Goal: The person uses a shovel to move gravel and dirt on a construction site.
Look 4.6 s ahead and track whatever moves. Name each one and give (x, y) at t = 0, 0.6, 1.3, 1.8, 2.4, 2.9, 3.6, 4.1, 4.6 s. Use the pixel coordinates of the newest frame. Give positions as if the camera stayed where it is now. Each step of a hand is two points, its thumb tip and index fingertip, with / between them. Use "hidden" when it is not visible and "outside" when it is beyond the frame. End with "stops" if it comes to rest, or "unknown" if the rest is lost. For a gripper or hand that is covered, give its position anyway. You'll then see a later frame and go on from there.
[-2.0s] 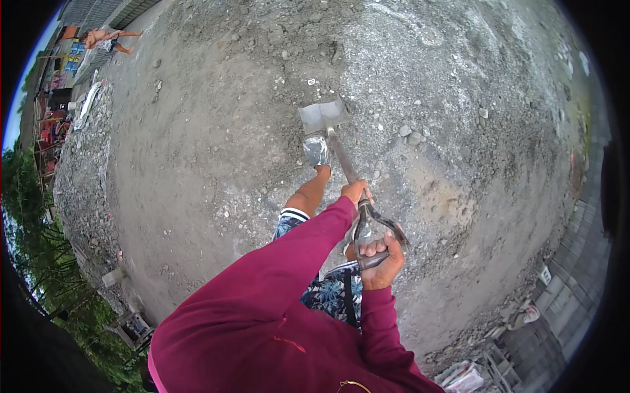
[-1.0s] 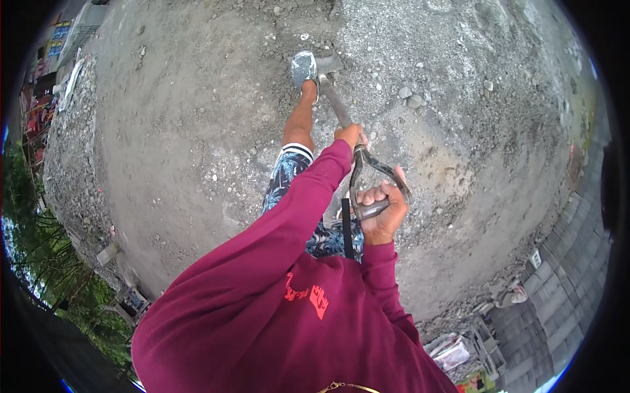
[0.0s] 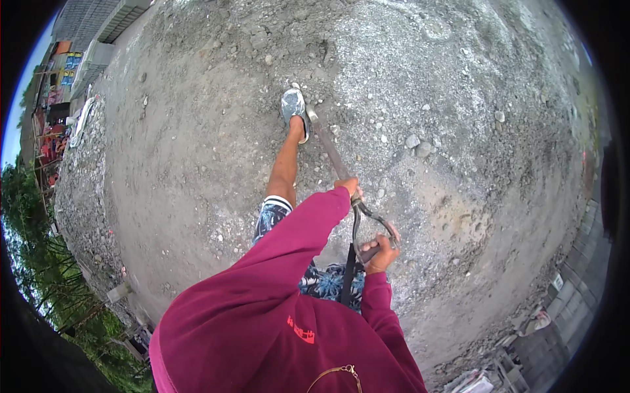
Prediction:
metal shovel with D-handle: (341, 172) (346, 165) (339, 264) (251, 319) (206, 358) (189, 358) (185, 353) (154, 326) (125, 283)
left hand: (357, 179)/(357, 184) (344, 136)/(342, 140) (338, 243)/(341, 247) (250, 307)/(253, 308) (221, 335)/(224, 332) (200, 331)/(204, 326) (201, 334)/(204, 331) (172, 309)/(174, 308) (140, 270)/(145, 269)
right hand: (381, 236)/(386, 224) (408, 239)/(405, 243) (419, 359)/(416, 354) (312, 368)/(314, 366) (171, 379)/(167, 368) outside/(169, 386) (161, 370)/(163, 373) (135, 347)/(134, 345) (106, 300)/(104, 293)

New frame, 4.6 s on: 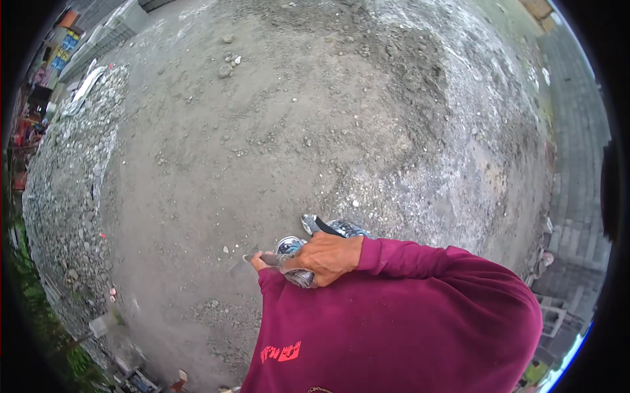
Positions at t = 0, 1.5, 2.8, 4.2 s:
metal shovel with D-handle: (272, 260) (478, 151) (503, 70) (487, 94)
left hand: (259, 249)/(263, 249) (468, 162)/(465, 167) (500, 80)/(501, 82) (484, 104)/(485, 107)
right hand: (313, 279)/(290, 269) (522, 200)/(516, 200) (529, 78)/(526, 78) (515, 113)/(511, 111)

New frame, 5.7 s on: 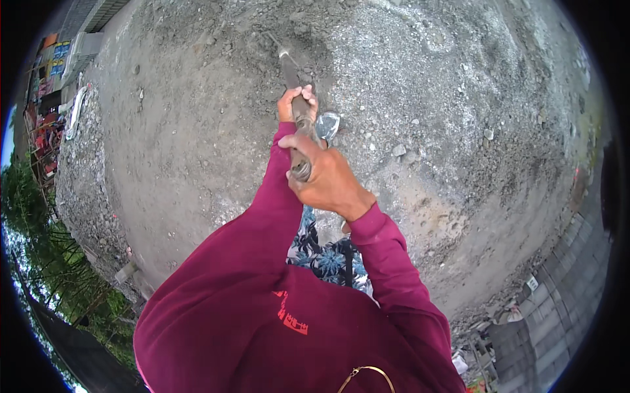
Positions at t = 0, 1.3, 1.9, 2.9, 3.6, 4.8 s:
metal shovel with D-handle: (297, 98) (315, 135) (308, 143) (230, 142) (339, 222) (291, 152)
left hand: (295, 89)/(306, 87) (326, 129)/(327, 130) (307, 124)/(306, 125) (227, 125)/(227, 129) (352, 219)/(351, 220) (296, 139)/(295, 141)
right hand: (301, 177)/(294, 147) (378, 201)/(374, 187) (352, 213)/(363, 186) (271, 218)/(277, 179) (390, 310)/(385, 319) (323, 221)/(321, 226)

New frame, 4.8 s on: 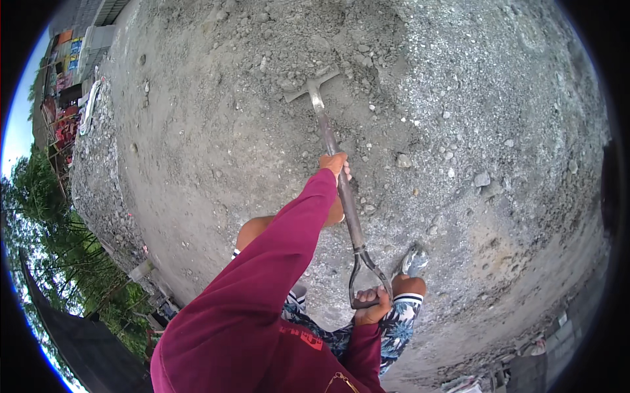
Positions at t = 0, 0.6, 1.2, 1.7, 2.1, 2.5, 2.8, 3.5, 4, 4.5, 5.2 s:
metal shovel with D-handle: (340, 177) (350, 174) (384, 325) (225, 335) (205, 347) (218, 317) (174, 275) (256, 193) (244, 154) (197, 254) (157, 304)
left hand: (346, 154)/(345, 158) (351, 140)/(349, 143) (402, 312)/(404, 317) (229, 314)/(233, 313) (217, 324)/(223, 321) (235, 307)/(246, 303) (169, 253)/(177, 255) (274, 166)/(273, 168) (257, 116)/(256, 117) (209, 208)/(211, 209) (167, 282)/(169, 284)
right hand: (382, 289)/(377, 294) (424, 285)/(419, 289) outside (249, 380)/(257, 385) (183, 371)/(186, 369) outside (286, 381)/(289, 381) (252, 315)/(251, 315) (269, 270)/(270, 271) (268, 386)/(271, 387) (153, 333)/(154, 328)

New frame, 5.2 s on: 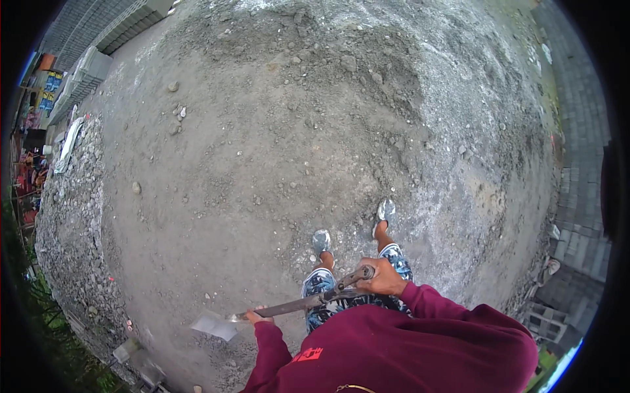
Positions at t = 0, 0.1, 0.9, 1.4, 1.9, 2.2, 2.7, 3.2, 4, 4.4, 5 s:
metal shovel with D-handle: (281, 309) (300, 274) (404, 131) (392, 90) (377, 106) (372, 111) (407, 144) (365, 207) (301, 286) (315, 112) (304, 52)
left hand: (250, 306)/(254, 308) (275, 264)/(277, 266) (406, 141)/(404, 146) (392, 99)/(391, 102) (375, 98)/(371, 105) (368, 99)/(363, 103) (402, 133)/(400, 138) (359, 196)/(360, 196) (312, 276)/(305, 275) (320, 114)/(322, 119) (320, 71)/(320, 77)
right hand: (359, 285)/(360, 275) (392, 272)/(389, 258) (451, 167)/(447, 165) (435, 119)/(431, 119) (424, 146)/(423, 148) (423, 157)/(421, 158) (479, 205)/(477, 206) (484, 186)/(486, 194) (318, 282)/(301, 269) (403, 176)/(360, 140) (325, 83)/(313, 54)

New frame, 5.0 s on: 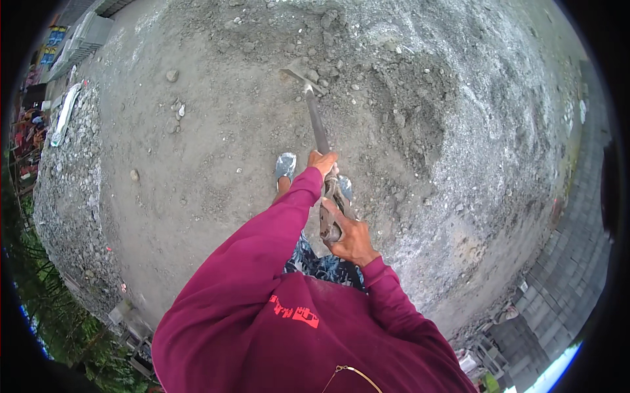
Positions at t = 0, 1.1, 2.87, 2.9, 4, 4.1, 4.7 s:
metal shovel with D-handle: (322, 143) (246, 99) (410, 172) (406, 168) (286, 171) (299, 175) (405, 130)
left hand: (336, 154)/(335, 160) (278, 109)/(282, 112) (413, 175)/(411, 179) (411, 173)/(408, 176) (231, 200)/(235, 199) (223, 207)/(227, 208) (413, 105)/(420, 128)
right hand: (332, 235)/(328, 200) (224, 184)/(226, 140) (401, 255)/(420, 224) (399, 251)/(417, 220) (313, 211)/(318, 175) (333, 205)/(340, 176) (506, 173)/(503, 140)

